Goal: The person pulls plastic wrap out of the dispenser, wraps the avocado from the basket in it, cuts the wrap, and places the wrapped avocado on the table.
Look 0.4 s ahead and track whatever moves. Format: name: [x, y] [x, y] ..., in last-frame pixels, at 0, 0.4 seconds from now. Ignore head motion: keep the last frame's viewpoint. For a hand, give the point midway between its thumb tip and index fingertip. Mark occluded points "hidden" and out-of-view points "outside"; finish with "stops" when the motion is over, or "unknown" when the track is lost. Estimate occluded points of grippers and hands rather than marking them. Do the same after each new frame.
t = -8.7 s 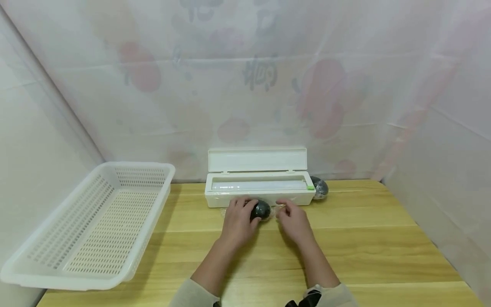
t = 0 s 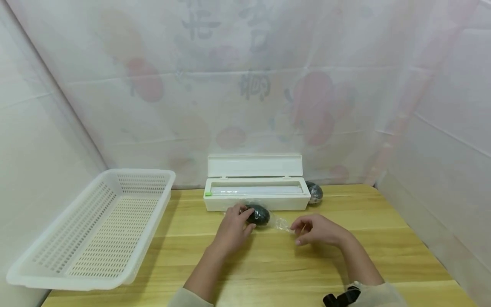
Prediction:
sheet of clear plastic wrap: [269, 218] [258, 214]
right hand: [301, 233] [271, 210]

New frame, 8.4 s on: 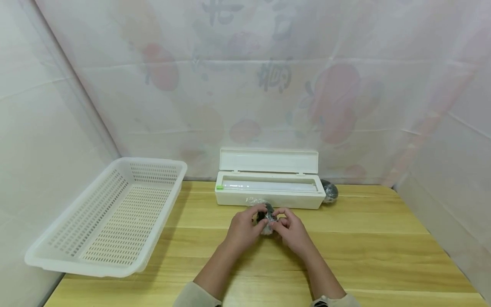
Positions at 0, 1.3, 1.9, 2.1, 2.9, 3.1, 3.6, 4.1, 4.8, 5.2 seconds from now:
dark green avocado: [265, 219] [272, 227] [270, 226] [268, 227] [269, 229] [269, 228] [272, 223] [271, 225] [269, 233] [270, 234]
sheet of clear plastic wrap: [267, 218] [275, 222] [271, 223] [268, 226] [270, 226] [269, 225] [273, 221] [271, 225] [269, 233] [270, 234]
right hand: [278, 220] [288, 212] [283, 211] [277, 217] [276, 215] [275, 218] [277, 215] [281, 215] [283, 223] [282, 222]

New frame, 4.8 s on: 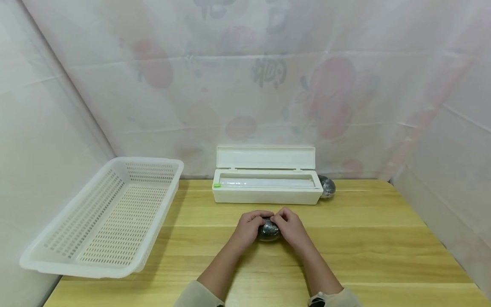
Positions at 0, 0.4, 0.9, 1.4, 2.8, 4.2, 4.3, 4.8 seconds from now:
dark green avocado: [268, 229] [268, 231] [271, 226] [269, 221] [273, 224] [268, 214] stops
sheet of clear plastic wrap: [268, 229] [268, 231] [271, 226] [269, 221] [273, 224] [269, 214] stops
left hand: [277, 217] [277, 216] [277, 215] [282, 218] [289, 224] [277, 213] stops
right hand: [281, 219] [280, 218] [288, 213] [284, 208] [289, 209] [288, 209] stops

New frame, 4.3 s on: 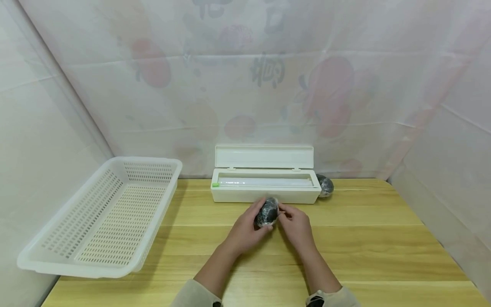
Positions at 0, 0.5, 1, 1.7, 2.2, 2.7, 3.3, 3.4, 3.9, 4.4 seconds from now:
left hand: [276, 213] [274, 213] [271, 208] [271, 209] [270, 209] [268, 208] [264, 208] [264, 209] [268, 210] [268, 205]
right hand: [286, 209] [283, 210] [276, 209] [277, 211] stops

